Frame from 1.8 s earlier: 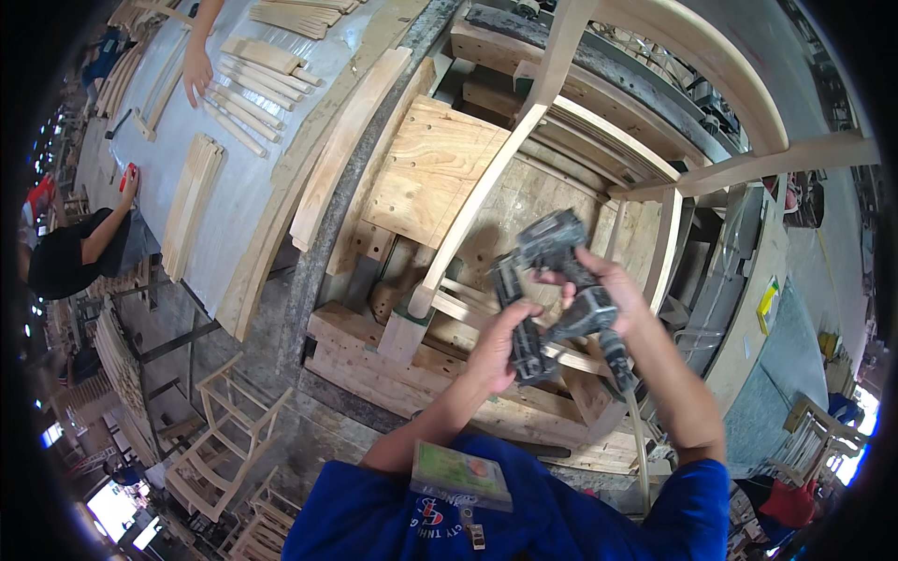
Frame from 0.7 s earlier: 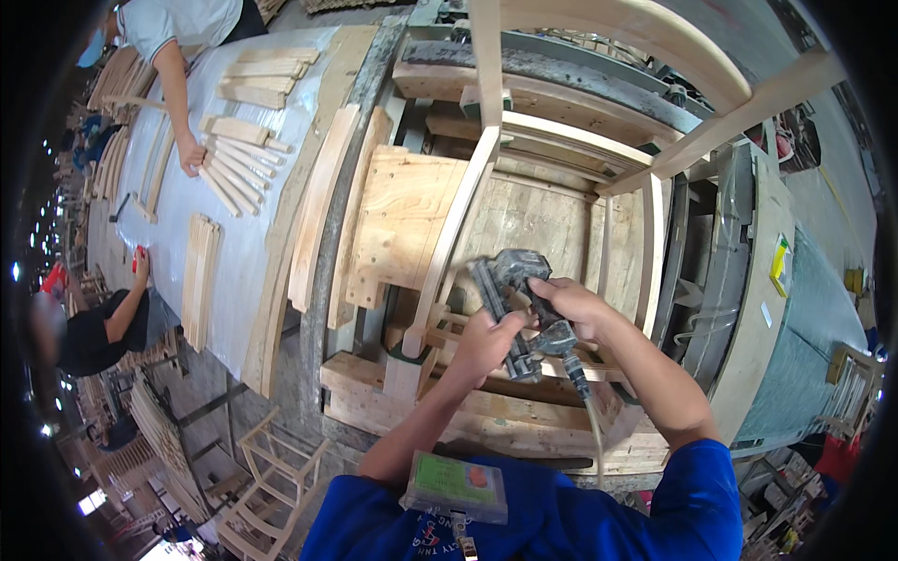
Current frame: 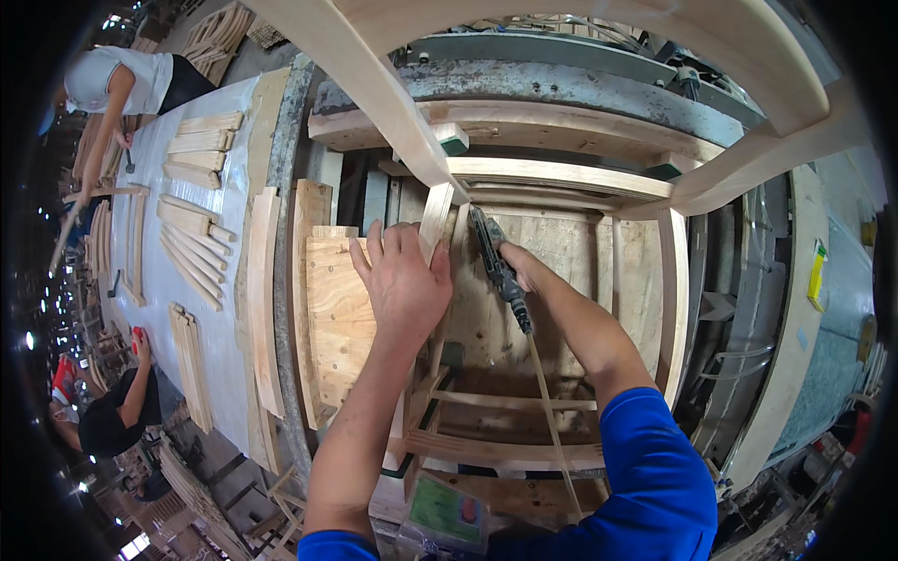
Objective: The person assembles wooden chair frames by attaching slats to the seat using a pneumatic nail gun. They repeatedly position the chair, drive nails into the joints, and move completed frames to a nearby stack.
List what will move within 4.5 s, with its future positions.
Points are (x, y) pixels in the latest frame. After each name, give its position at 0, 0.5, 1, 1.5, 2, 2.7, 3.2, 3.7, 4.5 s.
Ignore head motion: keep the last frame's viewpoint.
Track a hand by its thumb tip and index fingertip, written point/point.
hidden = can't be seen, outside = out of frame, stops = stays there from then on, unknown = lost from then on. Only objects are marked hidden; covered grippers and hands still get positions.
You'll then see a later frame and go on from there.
pneumatic nail gun: (495, 262) (498, 265) (574, 262) (578, 268) (500, 322) (488, 364) (574, 334) (584, 346) (786, 445)
left hand: (439, 247)/(411, 231) (438, 247)/(411, 233) (435, 248)/(409, 229) (437, 249)/(410, 229) (443, 244)/(415, 230) (448, 246)/(421, 224) (446, 240)/(422, 222) (448, 229)/(410, 224) (429, 241)/(392, 192)
right hand: (489, 240)/(479, 261) (492, 245)/(481, 266) (587, 240)/(558, 256) (587, 250)/(574, 261) (496, 306)/(517, 306) (465, 342)/(482, 330) (566, 335)/(567, 332) (572, 350)/(570, 344) (794, 457)/(808, 448)

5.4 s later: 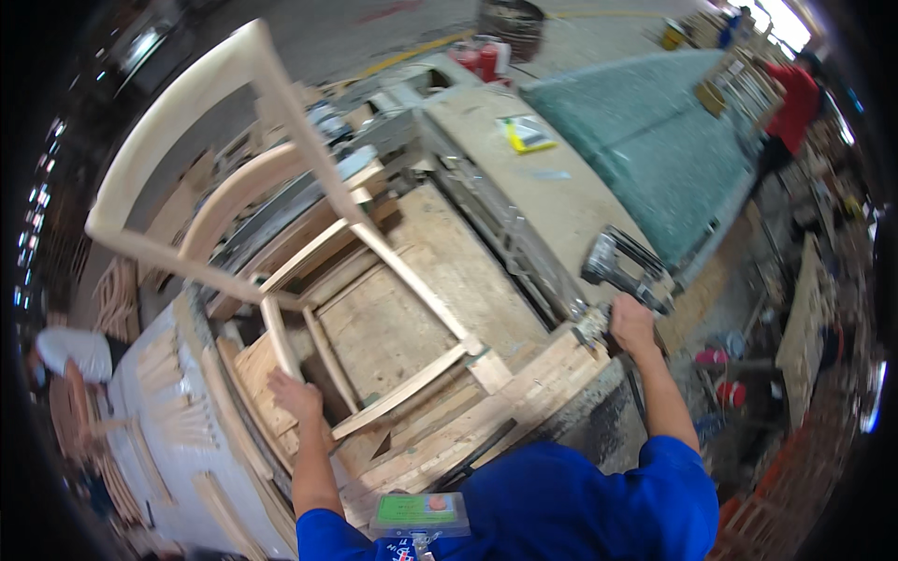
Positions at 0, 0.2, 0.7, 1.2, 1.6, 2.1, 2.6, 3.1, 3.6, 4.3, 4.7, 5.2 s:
wooden chair frame: (323, 273) (323, 273) (300, 271) (290, 228) (274, 308) (712, 332) (829, 193) (752, 114) (707, 119) (719, 152) (767, 226) (767, 226)
left hand: (307, 384)/(273, 364) (300, 399)/(267, 380) (296, 389)/(278, 372) (271, 395)/(253, 376) (215, 462)/(204, 438) outside (763, 194)/(751, 204) (700, 147)/(695, 152) (658, 240)/(636, 230) (538, 502)/(530, 500) (562, 542)/(549, 543) outside
right hand: (613, 305)/(615, 301) (567, 284)/(574, 269) (414, 300)/(420, 297) (446, 282)/(451, 270) (618, 384)/(605, 347) (858, 385)/(856, 341) (773, 274)/(772, 277) (732, 222)/(731, 219) (647, 161)/(645, 159) (670, 190)/(670, 184) (580, 480)/(565, 473) (546, 465)/(539, 461)

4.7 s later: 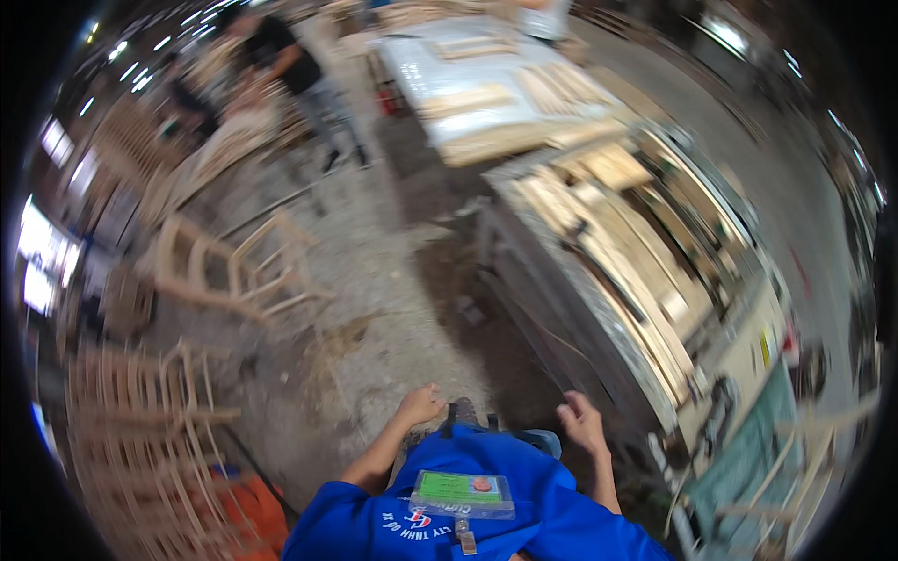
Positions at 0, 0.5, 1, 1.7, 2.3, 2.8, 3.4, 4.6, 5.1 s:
wooden chair frame: (239, 269) (239, 269) (239, 269) (229, 254) (240, 221) (281, 201) (670, 245) (719, 204) (705, 222)
left hand: (448, 400)/(439, 389) (337, 399)/(334, 397) (233, 328)/(235, 331) (181, 258)/(181, 256) (173, 177)/(177, 174) unknown
right hand: (562, 407)/(568, 393) (538, 393)/(539, 387) (358, 275)/(360, 278) (317, 422)/(328, 424) (313, 369)/(324, 374) (323, 413)/(321, 421) unknown

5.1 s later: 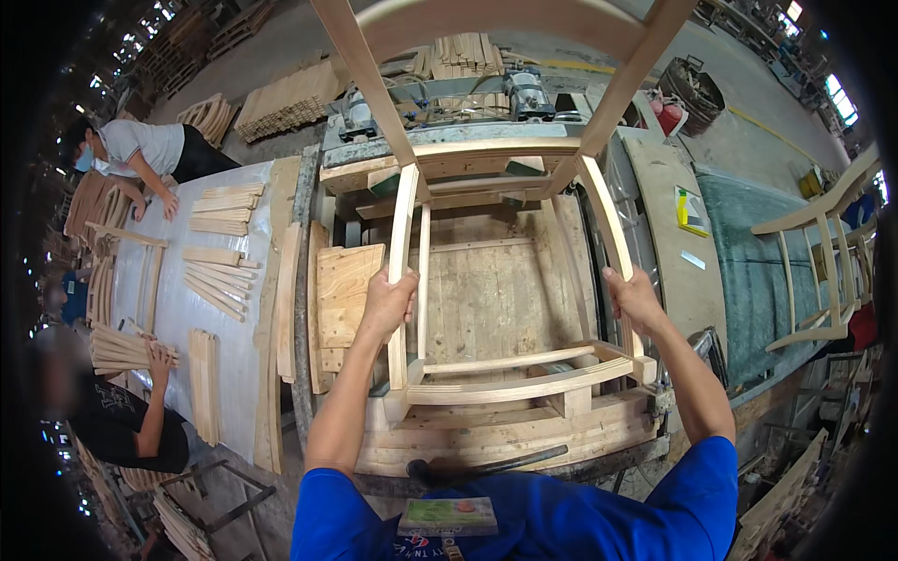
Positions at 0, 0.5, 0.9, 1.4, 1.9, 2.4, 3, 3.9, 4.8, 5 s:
wooden chair frame: (498, 196) (480, 229) (471, 244) (466, 253) (466, 241) (466, 241) (466, 241) (466, 241) (466, 241) (472, 233)
left hand: (417, 273)/(414, 279) (404, 292)/(392, 286) (393, 304)/(376, 268) (384, 315)/(364, 283) (382, 294)/(351, 269) (381, 293)/(351, 269) (384, 295)/(351, 270) (386, 295)/(354, 269) (381, 292)/(358, 269) (390, 292)/(363, 262)
right hand: (605, 270)/(609, 278) (560, 277)/(563, 283) (559, 287)/(569, 284) (550, 305)/(559, 299) (680, 370)/(692, 357) (684, 405)/(692, 397) (681, 403)/(693, 396) (679, 407)/(697, 395) (670, 354)/(678, 345) (571, 298)/(557, 312)

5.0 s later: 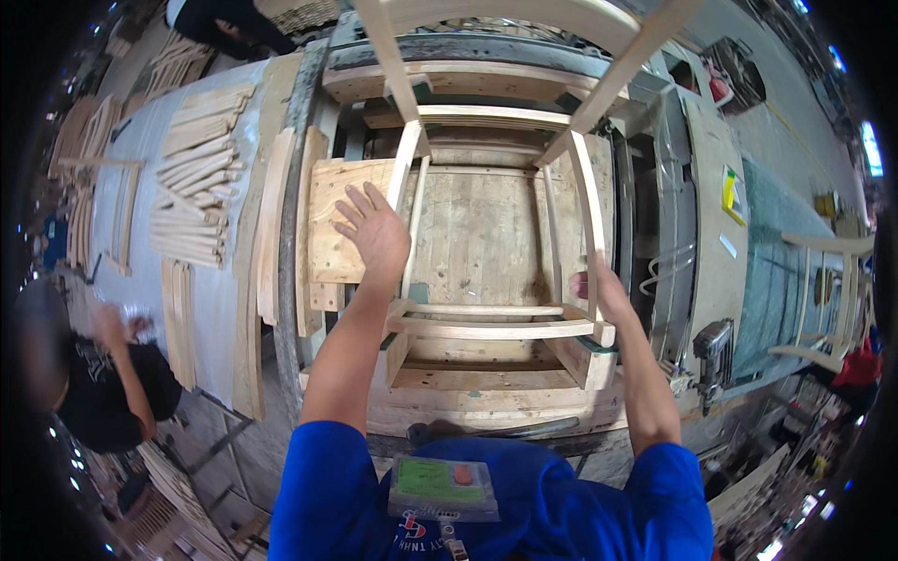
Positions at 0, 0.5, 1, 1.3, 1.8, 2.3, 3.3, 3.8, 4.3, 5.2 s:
pneumatic nail gun: (713, 352) (713, 352) (713, 352) (713, 352) (713, 352) (713, 352) (713, 352) (713, 352) (713, 352) (739, 359)
black mallet: (491, 432) (491, 432) (491, 432) (491, 432) (491, 432) (491, 432) hidden (743, 413) (536, 408) (455, 407)
left hand: (390, 221)/(360, 184) (381, 229)/(353, 190) (383, 228)/(353, 190) (385, 225)/(354, 186) (383, 227)/(353, 188) (382, 224)/(355, 188) (381, 262)/(354, 222) (373, 269)/(345, 229) (389, 264)/(354, 227) (555, 339)/(551, 309)
right hand: (598, 253)/(577, 264) (587, 243)/(574, 265) (659, 369)/(672, 356) (692, 387)/(698, 387) (686, 387)/(700, 384) (679, 391)/(696, 382) unknown

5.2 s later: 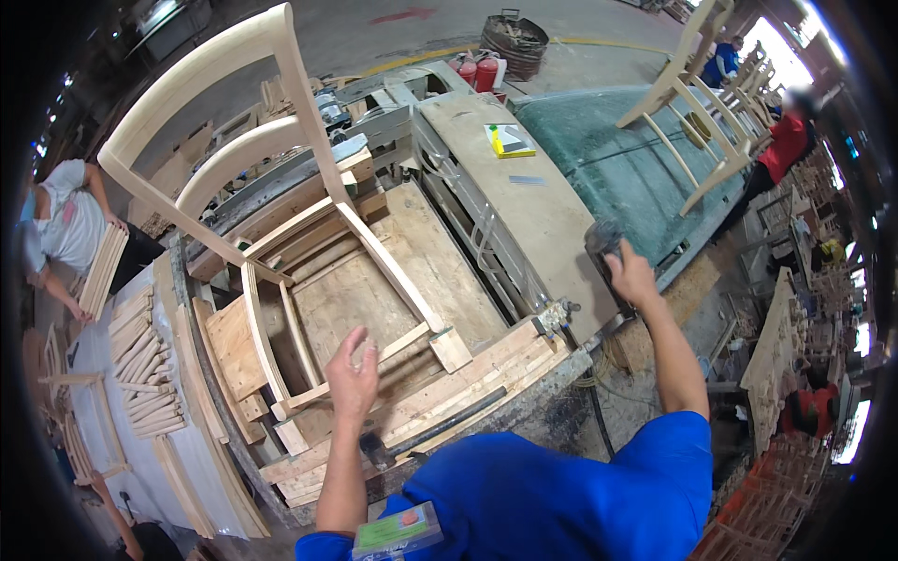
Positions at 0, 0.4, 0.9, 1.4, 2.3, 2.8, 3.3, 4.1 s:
pneumatic nail gun: (606, 250) (595, 308) (541, 317) (522, 295) (420, 275) (451, 274) (500, 271) (542, 299)
strip of nails: (526, 180) (526, 180) (526, 180) (526, 180) (508, 185) (482, 283) (512, 283) (407, 321)
left hand: (372, 346)/(361, 329) (547, 389)/(530, 350) (501, 397)/(469, 391) (458, 433)/(437, 416) (388, 292)/(396, 302) (416, 289)/(424, 299) (501, 309)/(492, 305) (405, 334)/(411, 323)
right hand: (608, 257)/(618, 237) (630, 300)/(608, 306) (575, 310)/(550, 317) (557, 279)/(537, 285) (514, 191)/(518, 182) (483, 265)/(463, 264) (510, 282)/(507, 291) (556, 279)/(556, 265)

